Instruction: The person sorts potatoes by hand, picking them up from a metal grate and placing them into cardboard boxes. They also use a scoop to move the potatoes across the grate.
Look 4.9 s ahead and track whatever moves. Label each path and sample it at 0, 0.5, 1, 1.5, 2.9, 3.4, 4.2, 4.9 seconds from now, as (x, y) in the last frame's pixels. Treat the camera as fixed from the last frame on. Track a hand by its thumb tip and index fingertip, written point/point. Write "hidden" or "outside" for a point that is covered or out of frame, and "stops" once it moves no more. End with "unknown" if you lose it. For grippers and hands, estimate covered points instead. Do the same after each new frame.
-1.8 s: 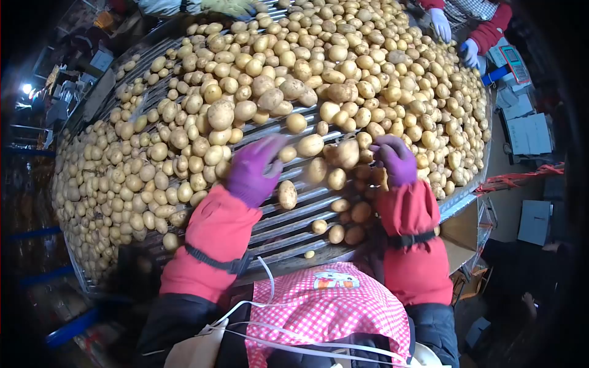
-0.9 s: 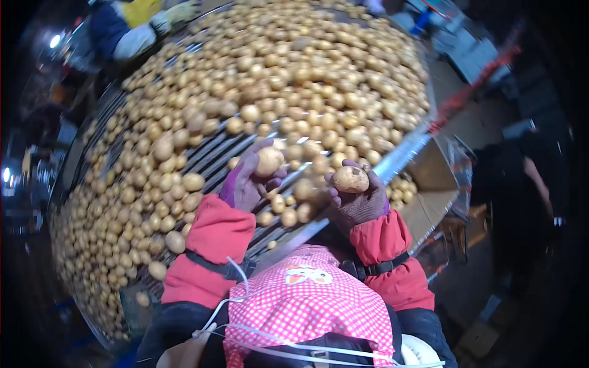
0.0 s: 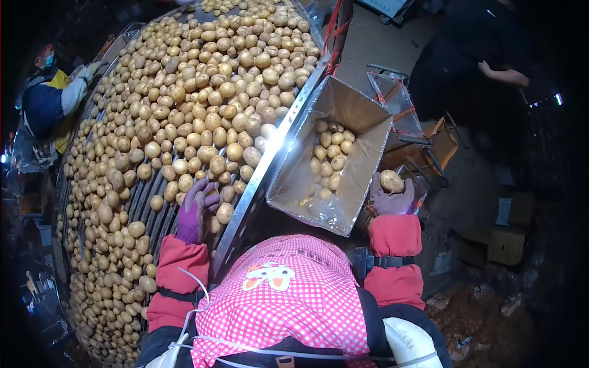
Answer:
round potato: hidden hidden hidden hidden (350, 157) (405, 192) (353, 190) hidden
small yellow potato: hidden hidden hidden hidden (167, 236) (178, 213) hidden hidden
left hand: (199, 192)/(203, 180) (130, 222)/(127, 213) (134, 263)/(120, 255) (149, 219)/(136, 207) (179, 231)/(149, 225) (195, 219)/(172, 198) (241, 200)/(235, 172) (178, 280)/(150, 267)
right hand: (410, 178)/(394, 175) (412, 185)/(423, 182) (189, 219)/(174, 209) (221, 183)/(207, 176) (363, 139)/(340, 142) (420, 179)/(412, 175) (356, 185)/(343, 182) (281, 140)/(276, 127)

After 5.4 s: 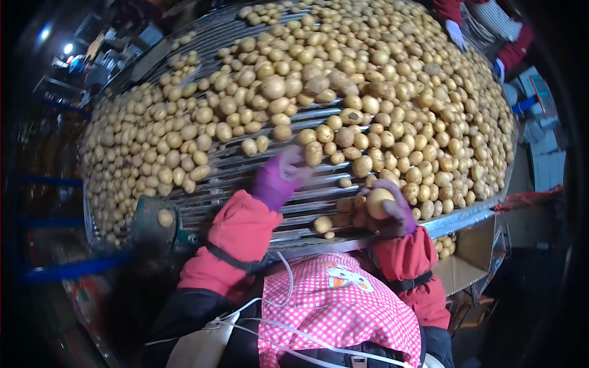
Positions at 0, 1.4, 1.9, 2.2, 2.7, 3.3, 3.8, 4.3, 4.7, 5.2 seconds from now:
large pale potato: hidden hidden hidden (307, 92) (427, 195) (464, 275) (467, 272) hidden hidden hidden
spotted potato: hidden hidden hidden (375, 96) (473, 246) (464, 275) (456, 295) hidden hidden hidden
oval potato: hidden hidden hidden (367, 124) (455, 267) (448, 292) (442, 310) hidden hidden hidden
left hand: (311, 175)/(301, 145) (285, 134)/(274, 114) (286, 100)/(288, 77) (318, 96)/(312, 76) (421, 164)/(440, 177) (460, 280)/(470, 259) (470, 280)/(468, 264) (434, 249)/(445, 225) (284, 151)/(278, 125) (281, 133)/(279, 113)
right hand: (387, 204)/(375, 186) (475, 238)/(474, 228) (323, 99)/(319, 79) (366, 97)/(365, 90) (476, 256)/(464, 236) (455, 287)/(480, 273) (461, 303)/(461, 285) (462, 309)/(462, 305) (388, 198)/(392, 172) (396, 174)/(397, 153)

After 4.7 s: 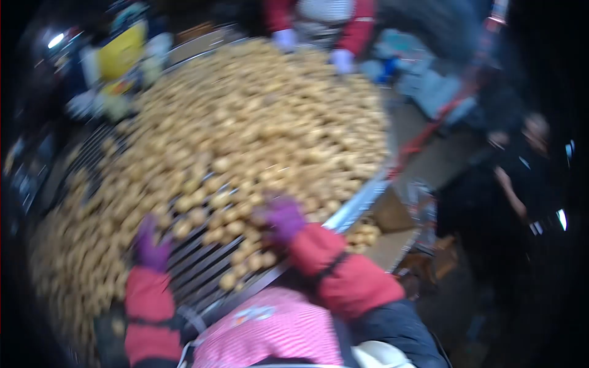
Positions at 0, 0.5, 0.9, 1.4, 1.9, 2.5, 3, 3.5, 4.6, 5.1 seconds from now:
large round potato: hidden hidden (172, 158) (172, 158) (172, 158) (172, 158) (180, 164) (324, 214) hidden hidden
left hand: (170, 235)/(156, 217) (165, 220)/(157, 205) (171, 216)/(167, 203) (171, 216)/(167, 201) (171, 217)/(167, 202) (172, 217)/(166, 203) (171, 217)/(165, 204) (176, 222)/(167, 206) (132, 236)/(115, 227) (156, 216)/(144, 204)
right hand: (265, 233)/(256, 212) (267, 210)/(260, 192) (280, 145)/(275, 128) (304, 97)/(305, 85) (239, 135)/(237, 123) (207, 140)/(205, 130) (178, 170)/(177, 155) (348, 211)/(317, 197) (375, 212)/(378, 199) (233, 155)/(235, 135)

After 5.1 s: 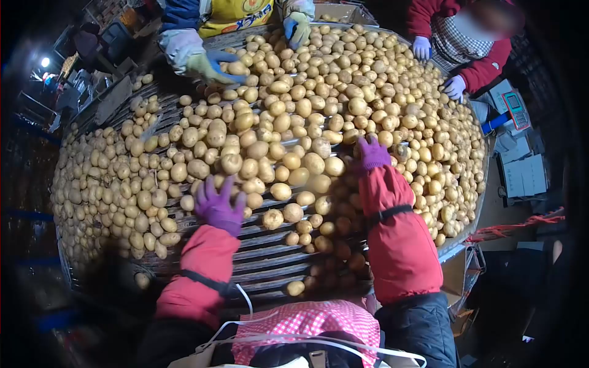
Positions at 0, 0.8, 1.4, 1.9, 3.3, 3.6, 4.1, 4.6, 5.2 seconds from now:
large brownish potato: hidden hidden hidden hidden (376, 268) (393, 289) hidden hidden hidden
round pale potato: hidden hidden hidden hidden (399, 244) (439, 301) (411, 349) hidden hidden
left hand: (241, 196)/(231, 176) (270, 196)/(268, 179) (274, 203)/(274, 186) (289, 237)/(294, 220) (384, 279)/(382, 249) (392, 300)/(404, 281) (407, 340)/(428, 322) (385, 312)/(400, 293) (206, 224)/(194, 206)
right hand: (351, 160)/(361, 138) (454, 270)/(447, 265) (452, 269)/(460, 260) (313, 139)/(319, 132) (416, 253)/(409, 223) (431, 315)/(450, 296) (416, 354)/(417, 343) (393, 358)/(396, 357) (308, 190)/(305, 174)

